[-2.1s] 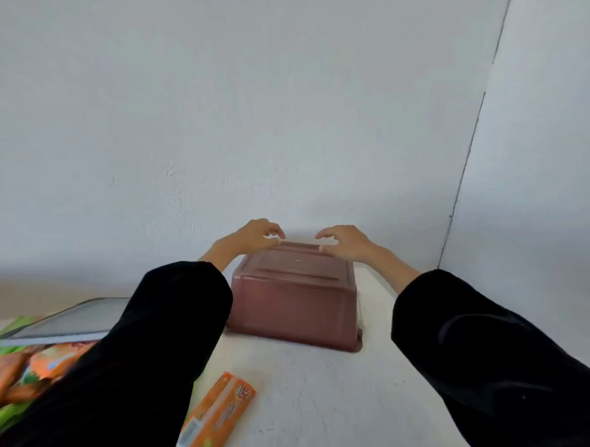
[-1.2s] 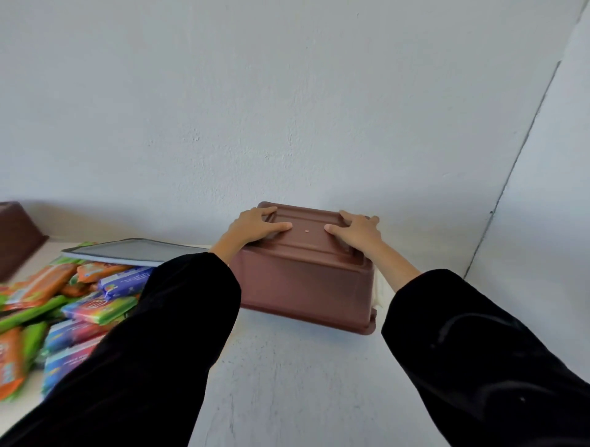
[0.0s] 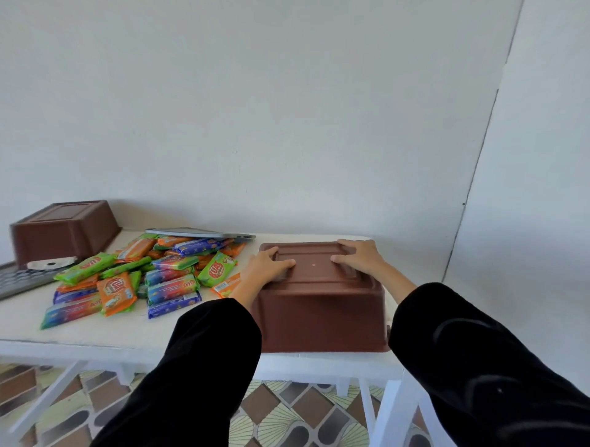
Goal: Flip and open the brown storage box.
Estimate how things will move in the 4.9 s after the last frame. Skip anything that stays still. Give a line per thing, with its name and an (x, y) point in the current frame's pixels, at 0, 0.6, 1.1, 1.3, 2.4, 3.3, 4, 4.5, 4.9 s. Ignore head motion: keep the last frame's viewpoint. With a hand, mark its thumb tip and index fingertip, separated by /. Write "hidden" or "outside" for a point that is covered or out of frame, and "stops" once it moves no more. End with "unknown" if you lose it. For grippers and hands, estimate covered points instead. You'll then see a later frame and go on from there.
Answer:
brown storage box: (321, 297) (317, 302) (317, 295) (317, 265) (321, 275) (314, 277) (312, 279) (299, 305) (299, 305)
left hand: (295, 260)/(277, 247) (280, 277)/(278, 266) (279, 300)/(257, 268) (274, 257)/(264, 228) (273, 279)/(246, 250) (254, 236)/(258, 237) (267, 250)/(252, 240) (231, 211)/(227, 205) (191, 206)/(186, 204)
right hand: (331, 258)/(338, 241) (349, 288)/(357, 264) (347, 309)/(376, 271) (353, 267)/(369, 237) (359, 277)/(385, 250) (368, 247)/(378, 244) (358, 255)/(367, 244) (308, 211)/(310, 203) (237, 196)/(238, 193)

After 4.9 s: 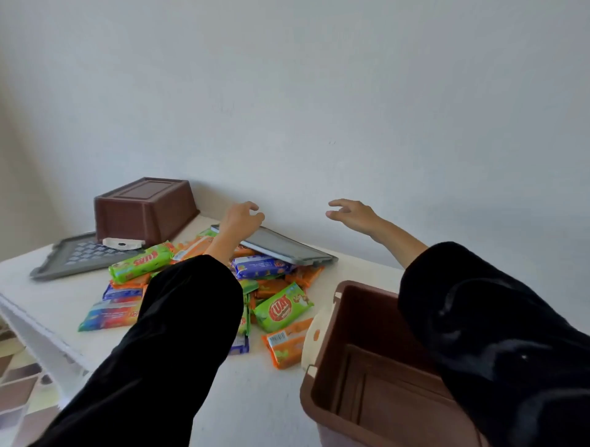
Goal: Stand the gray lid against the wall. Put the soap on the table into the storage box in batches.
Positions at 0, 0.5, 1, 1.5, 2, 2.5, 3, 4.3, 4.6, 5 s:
plain gray lid: (281, 246) (277, 247) (285, 242) (330, 195) (430, 216) (433, 241) stops
orange soap pack: (194, 248) (194, 248) (194, 248) (194, 248) (194, 248) (194, 248) (194, 248) (205, 244) (210, 224) (300, 245)
blue soap pack: (261, 267) (261, 267) (261, 267) (261, 267) (261, 267) (261, 267) (261, 267) (254, 265) (266, 236) (371, 260)
left hand: (262, 214)/(257, 208) (262, 234)/(239, 232) (271, 230)/(258, 209) (312, 189)/(292, 160) (413, 233)/(406, 178) (413, 254)/(409, 204) (371, 213)/(363, 187) (213, 250)/(201, 235) (221, 234)/(211, 212) (313, 256)/(319, 220)
right hand: (325, 212)/(328, 205) (287, 239)/(290, 240) (294, 240)/(298, 234) (341, 194)/(349, 173) (434, 234)/(477, 197) (442, 258)/(476, 220) (397, 229)/(419, 194) (255, 279)/(240, 249) (265, 257)/(258, 221) (359, 276)/(351, 233)

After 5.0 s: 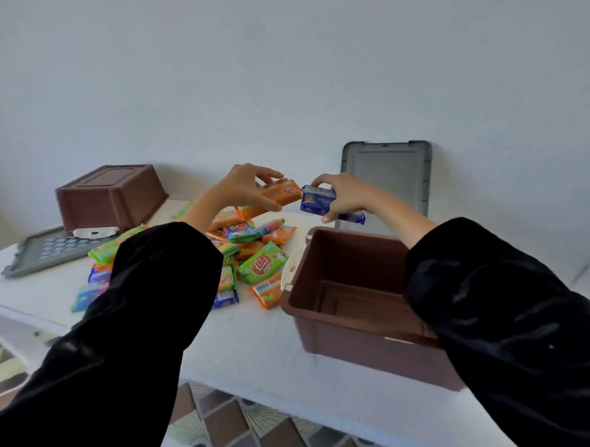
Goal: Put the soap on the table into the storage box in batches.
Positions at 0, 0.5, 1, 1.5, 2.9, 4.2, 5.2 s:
orange soap pack: (270, 198) (356, 273) (354, 295) (324, 298) (324, 298) hidden hidden
blue soap pack: (330, 204) (422, 284) (407, 307) hidden (378, 314) stops
orange soap pack: (146, 279) (146, 279) (146, 279) (146, 279) (146, 263) (355, 293) (348, 296)
rainbow soap pack: (205, 283) (205, 283) (205, 283) (205, 283) (182, 262) (408, 302) (376, 302)
left hand: (282, 208)/(284, 178) (365, 289)/(378, 257) (354, 303)/(371, 283) (223, 220)/(230, 214) (158, 279)/(140, 240) (339, 306)/(370, 274) (253, 205)/(257, 203)
right hand: (322, 220)/(313, 186) (411, 296)/(401, 257) (407, 319)/(398, 279) (262, 242)/(261, 226) (184, 280)/(190, 244) (400, 318)/(399, 278) (295, 219)/(305, 213)

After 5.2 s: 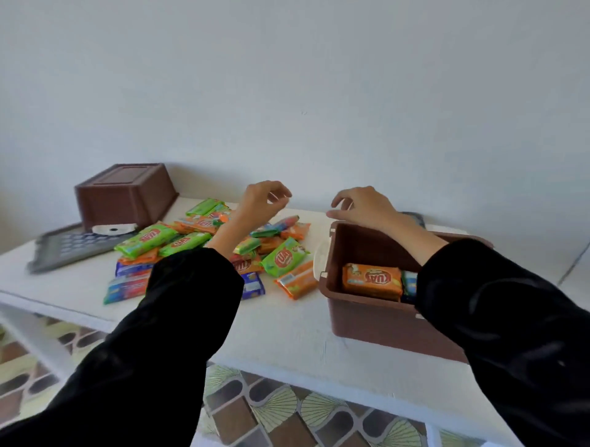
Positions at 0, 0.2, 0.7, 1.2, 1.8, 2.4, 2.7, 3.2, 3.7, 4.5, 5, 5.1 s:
green soap pack: (183, 278) (183, 278) (187, 267) (185, 285) (269, 217) (377, 275) (380, 274) (382, 274) (376, 275) stops
blue soap pack: (252, 286) (252, 286) (228, 292) (231, 301) (340, 204) (437, 279) (429, 281) (428, 279) (431, 281) stops
green soap pack: (184, 243) (184, 243) (184, 243) (184, 243) (184, 243) (184, 243) (184, 243) (184, 243) (184, 243) (198, 242) (189, 241) (204, 228)
rainbow soap pack: (237, 243) (237, 243) (237, 243) (237, 243) (237, 243) (237, 243) (237, 243) (237, 243) (234, 243) (229, 243) (251, 231) (269, 218)
left hand: (285, 200)/(287, 198) (203, 238)/(201, 232) (201, 280)/(175, 258) (198, 291)/(188, 263) (273, 236)/(281, 199) (375, 288)/(399, 265) (376, 290)/(394, 266) (380, 285)/(398, 264) (284, 209)/(289, 204) (204, 247)/(197, 231) (200, 248)/(201, 227) (213, 238)/(215, 217)
right hand: (326, 213)/(333, 208) (249, 236)/(252, 227) (229, 304)/(218, 277) (223, 315)/(215, 284) (325, 215)/(317, 183) (434, 293)/(415, 261) (426, 295)/(412, 264) (421, 292)/(415, 262) (316, 218)/(319, 206) (218, 247)/(220, 240) (239, 242)/(236, 224) (255, 225)/(253, 205)

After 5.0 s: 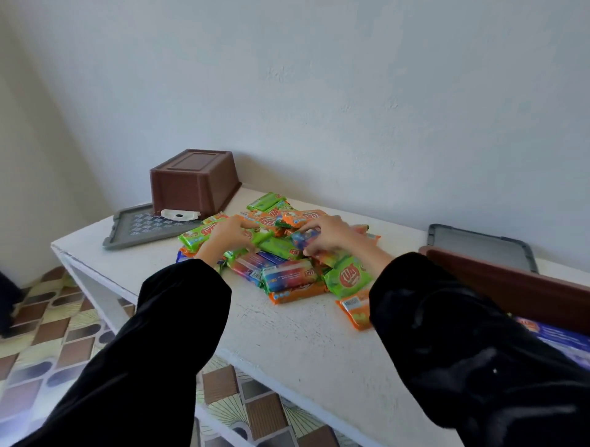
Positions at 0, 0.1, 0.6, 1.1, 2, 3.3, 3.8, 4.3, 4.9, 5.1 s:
green soap pack: (247, 241) (265, 230) (473, 276) (492, 317) (476, 321) stops
rainbow soap pack: (315, 241) (339, 231) (569, 293) (568, 341) hidden hidden hidden (580, 358) stops
green soap pack: (200, 234) (200, 234) (200, 234) (200, 234) (200, 234) (230, 236) (337, 201) (500, 294) (490, 304) (487, 305)
orange soap pack: (301, 218) (301, 218) (301, 218) (301, 218) (301, 218) (294, 218) (413, 198) outside (569, 331) (581, 335)
left hand: (258, 252)/(260, 228) (274, 244)/(278, 220) (472, 299)/(499, 268) (477, 336)/(504, 306) (281, 225)/(279, 213) (244, 244)/(227, 224) (350, 220)/(348, 193) (520, 326)/(530, 289) (500, 332)/(519, 289) (509, 329)/(519, 290)
right hand: (301, 253)/(300, 231) (323, 237)/(322, 212) (548, 306)/(522, 253) (563, 364)/(543, 310) (354, 226)/(355, 210) (300, 230)/(307, 217) (408, 205)/(402, 175) outside/(567, 293) (561, 349)/(527, 293) (551, 339)/(530, 291)

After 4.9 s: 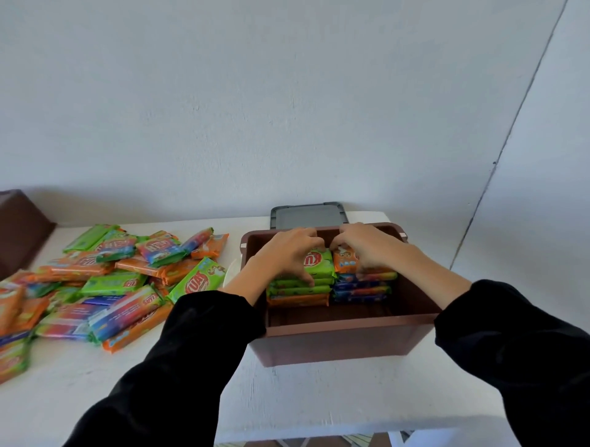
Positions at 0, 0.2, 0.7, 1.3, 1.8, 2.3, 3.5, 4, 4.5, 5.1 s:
rainbow soap pack: (13, 359) (13, 359) (13, 359) outside (9, 378) (201, 220) (316, 343) (315, 340) (322, 339) (322, 339)
rainbow soap pack: (125, 312) (125, 312) (125, 312) (125, 312) (126, 307) (255, 204) (356, 316) (352, 315) (336, 283) hidden
left hand: (317, 282)/(323, 242) (319, 277)/(322, 244) (117, 269)/(118, 259) (9, 378)/(7, 339) (40, 365)/(22, 339) (213, 238)/(206, 204) (323, 335)/(325, 298) (319, 334)/(314, 305) (193, 221)/(191, 214) (168, 246)/(170, 242)
right hand: (354, 276)/(328, 243) (343, 273)/(328, 241) (167, 263)/(151, 245) (116, 334)/(86, 312) (118, 329)/(84, 311) (242, 223)/(216, 185) (360, 323)/(338, 288) (352, 315)/(340, 301) (219, 231)/(205, 220) (212, 292)/(170, 286)

